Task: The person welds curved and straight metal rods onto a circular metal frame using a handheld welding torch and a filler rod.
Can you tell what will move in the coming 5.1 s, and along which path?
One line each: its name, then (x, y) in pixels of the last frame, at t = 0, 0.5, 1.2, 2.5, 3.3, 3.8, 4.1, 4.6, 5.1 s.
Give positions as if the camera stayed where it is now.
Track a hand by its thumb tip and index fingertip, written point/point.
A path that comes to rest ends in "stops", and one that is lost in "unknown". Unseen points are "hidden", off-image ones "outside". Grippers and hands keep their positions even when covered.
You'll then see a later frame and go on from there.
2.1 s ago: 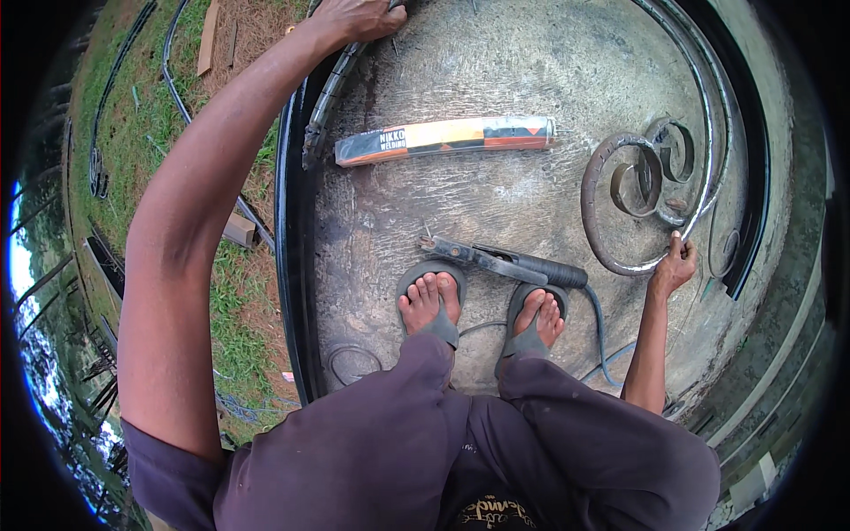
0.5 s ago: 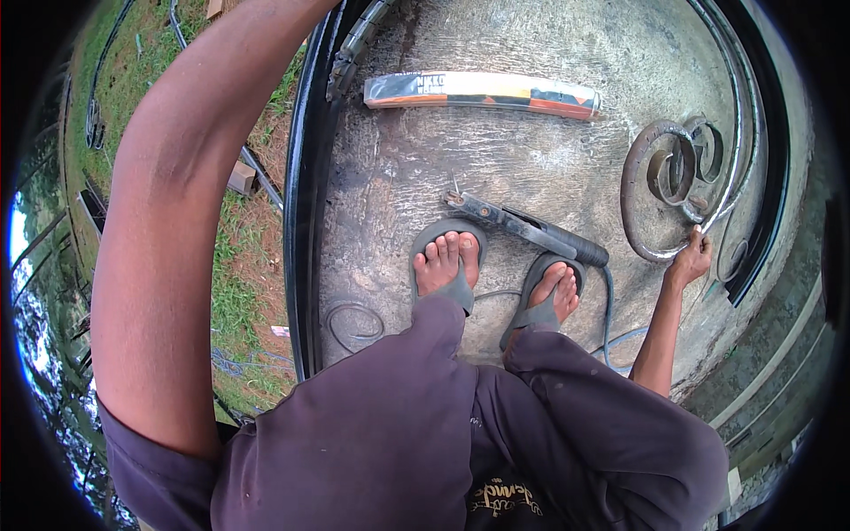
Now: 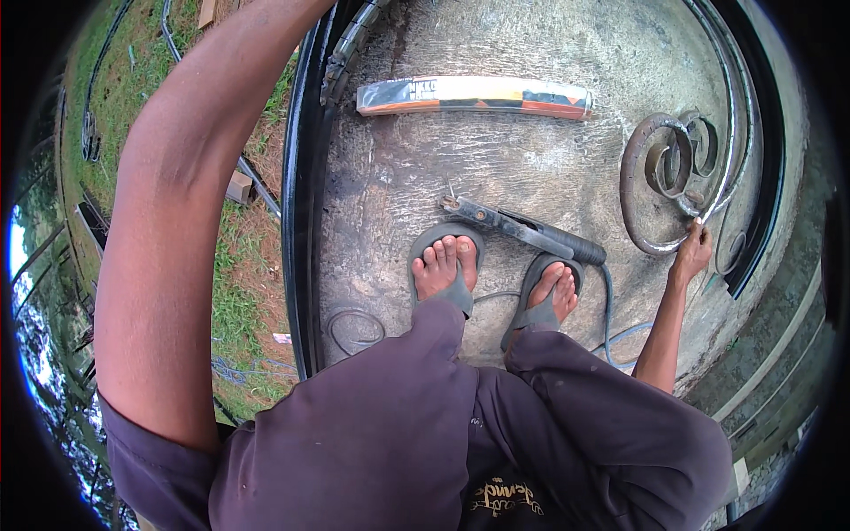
black welding electrode holder: (526, 231) (526, 231) (526, 231) (423, 192) (398, 185) (394, 189) (390, 189) (388, 175) (392, 181)
right hand: (697, 218)/(698, 222) (633, 197)/(659, 176) (582, 240)/(603, 213) (473, 245)/(484, 203) (430, 234)/(445, 186) (426, 235)/(440, 188) stops

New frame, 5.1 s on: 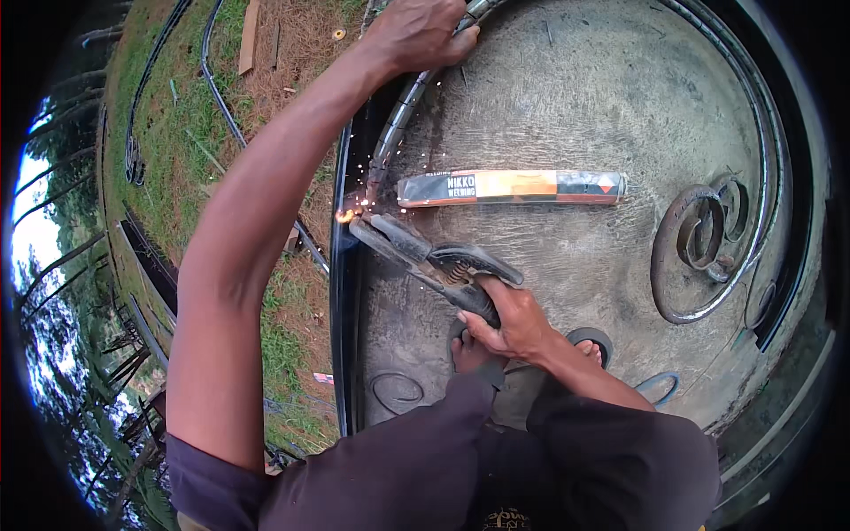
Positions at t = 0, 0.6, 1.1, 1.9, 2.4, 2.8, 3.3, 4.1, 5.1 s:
black welding electrode holder: (433, 264) (433, 262) (433, 262) (433, 267) (433, 263) (432, 263) (434, 268) (433, 262) (599, 306)
curved steel pipe with spiral end: (764, 167) (763, 164) (764, 162) (764, 162) (763, 163) (763, 163) (764, 163) (763, 165) (761, 146)
right hand: (462, 317)/(474, 275) (462, 316)/(473, 273) (461, 314)/(472, 271) (461, 317)/(474, 275) (461, 314)/(473, 274) (461, 314)/(472, 273) (462, 319)/(475, 277) (460, 312)/(471, 271) (574, 364)/(597, 341)

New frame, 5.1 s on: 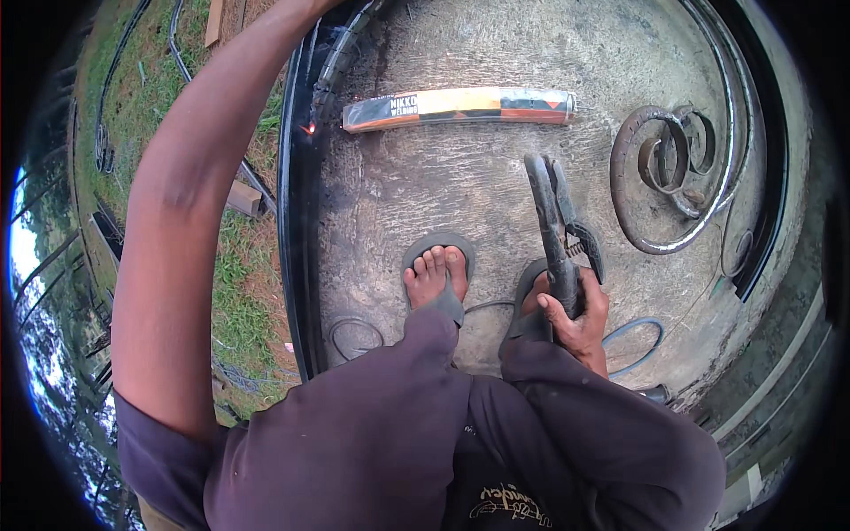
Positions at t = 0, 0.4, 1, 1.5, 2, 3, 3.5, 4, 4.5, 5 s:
black welding electrode holder: (560, 236) (567, 231) (512, 226) (587, 233) (663, 294) (651, 292) (651, 287) (649, 279) (654, 278) (645, 266)
orange and white electrode box: (458, 105) (458, 105) (458, 105) (458, 105) (457, 118) hidden hidden hidden (378, 260) (378, 260)
curved steel pipe with spiral end: (728, 90) (729, 108) (738, 126) stops
left hand: outside outside (560, 253)/(548, 219) (535, 233)/(556, 171) (453, 126)/(473, 96) (465, 176)/(462, 170) (448, 196)/(448, 192) (440, 200)/(439, 196) (500, 127)/(496, 122) (586, 145)/(571, 148)
right hand: (538, 295)/(561, 271) (553, 305)/(564, 273) (519, 293)/(538, 255) (582, 290)/(630, 242) (620, 311)/(654, 270) (621, 301)/(634, 271) (616, 302)/(633, 271) (609, 296)/(626, 269) (612, 296)/(630, 270) (608, 293)/(646, 253)

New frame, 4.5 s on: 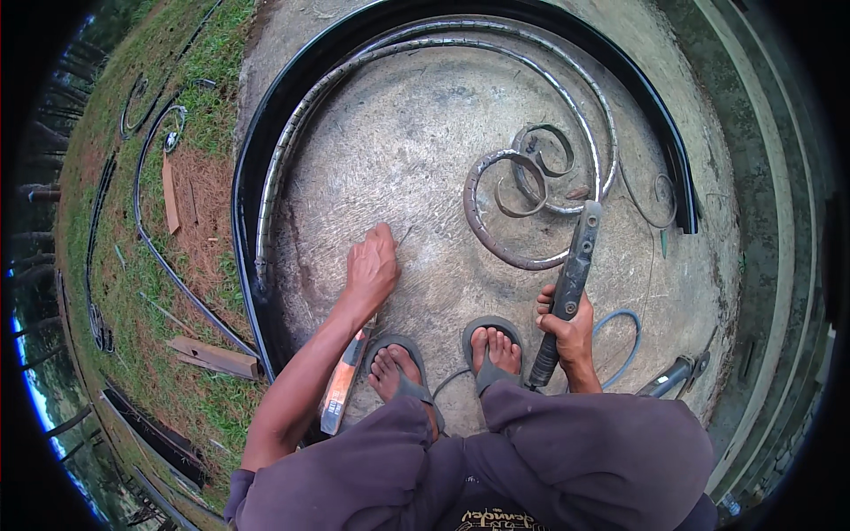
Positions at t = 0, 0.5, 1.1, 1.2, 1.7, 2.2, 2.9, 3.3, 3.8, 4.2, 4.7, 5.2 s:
black welding electrode holder: (572, 281) (557, 278) (487, 277) (480, 280) (479, 292) (533, 309) (512, 319) (519, 312) (478, 268) (434, 273) (489, 286) (479, 345)
long thin welding electrode: hidden (406, 245) (327, 230) (327, 238) (321, 257) (338, 252) (344, 278) (355, 298) (336, 219) (297, 218) (357, 197) (343, 288)
left hand: (391, 242)/(387, 240) (433, 225)/(429, 232) (353, 236)/(346, 226) (351, 244)/(343, 235) (381, 277)/(373, 269) (423, 293)/(415, 282) (410, 309)/(404, 301) (413, 315)/(407, 307) (481, 323)/(458, 290) (453, 291)/(443, 276) (363, 324)/(342, 301) (309, 162)/(284, 124)
right hand: (540, 319)/(550, 289) (534, 319)/(554, 267) (509, 315)/(514, 260) (505, 318)/(509, 263) (497, 326)/(494, 265) (530, 321)/(525, 272) (521, 329)/(506, 292) (524, 320)/(516, 283) (471, 310)/(479, 244) (470, 331)/(485, 272) (509, 333)/(512, 272) (527, 371)/(498, 330)

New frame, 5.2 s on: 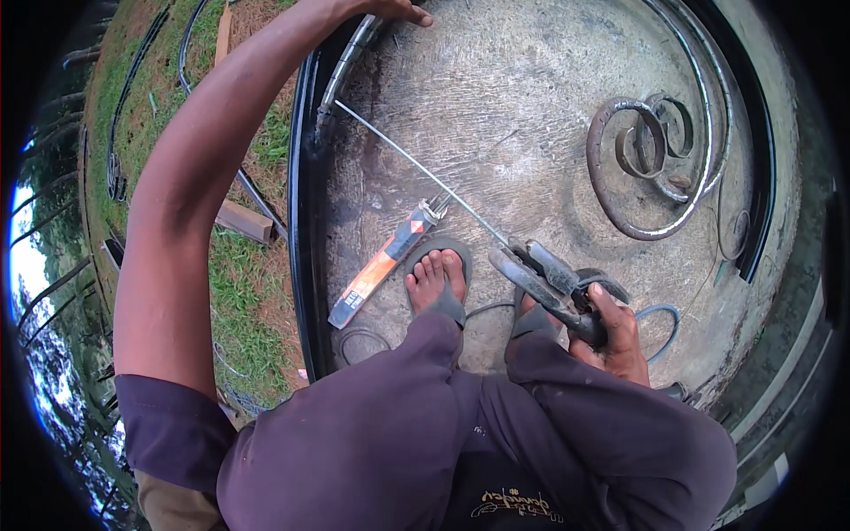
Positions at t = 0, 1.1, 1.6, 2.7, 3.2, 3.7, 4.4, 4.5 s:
black welding electrode holder: (555, 289) (537, 271) (538, 266) (532, 275) stops
long thin welding electrode: (424, 169) (399, 161) (401, 152) (396, 165) (396, 165) (394, 169) (396, 156) (399, 160)
left hand: (422, 20)/outside (388, 12)/outside (390, 11)/outside (386, 12)/(368, 1) (384, 12)/(366, 3) (385, 11)/(366, 1) stops
right hand: (584, 336)/(591, 284) (567, 327)/(565, 265) (567, 323)/(567, 261) (560, 334)/(560, 269) (565, 323)/(561, 265) stops

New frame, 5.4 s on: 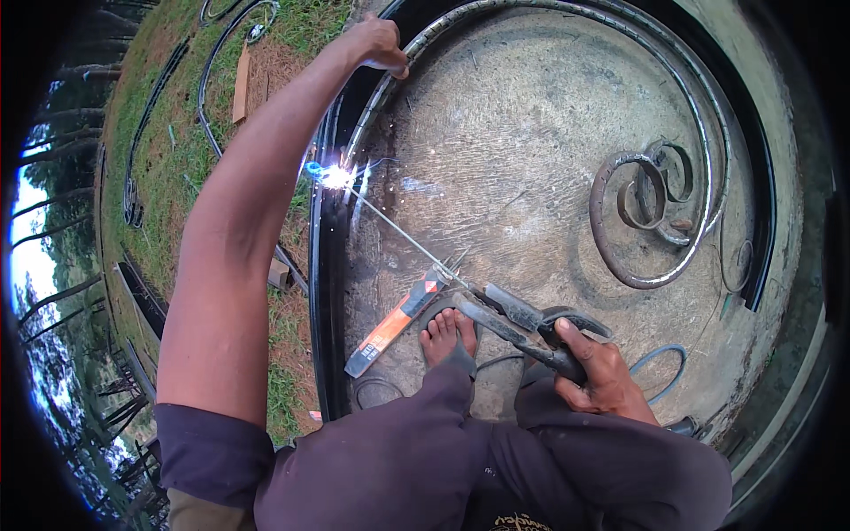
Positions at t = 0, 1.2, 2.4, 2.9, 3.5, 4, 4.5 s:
black welding electrode holder: (525, 328) (523, 325) (518, 323) (517, 323) (707, 319) (673, 347) (672, 343)
curved steel pipe with spiral end: (700, 126) (701, 127) (699, 126) (699, 125) (696, 118) (701, 134) (701, 143)
long thin welding electrode: (404, 234) (400, 231) (398, 233) (396, 234) (744, 190) hidden hidden
right hand: (571, 368)/(557, 320) (560, 377)/(555, 319) (554, 379)/(551, 318) (557, 375)/(553, 317) (657, 353)/(708, 347) (648, 360)/(678, 348) (619, 365)/(652, 350)

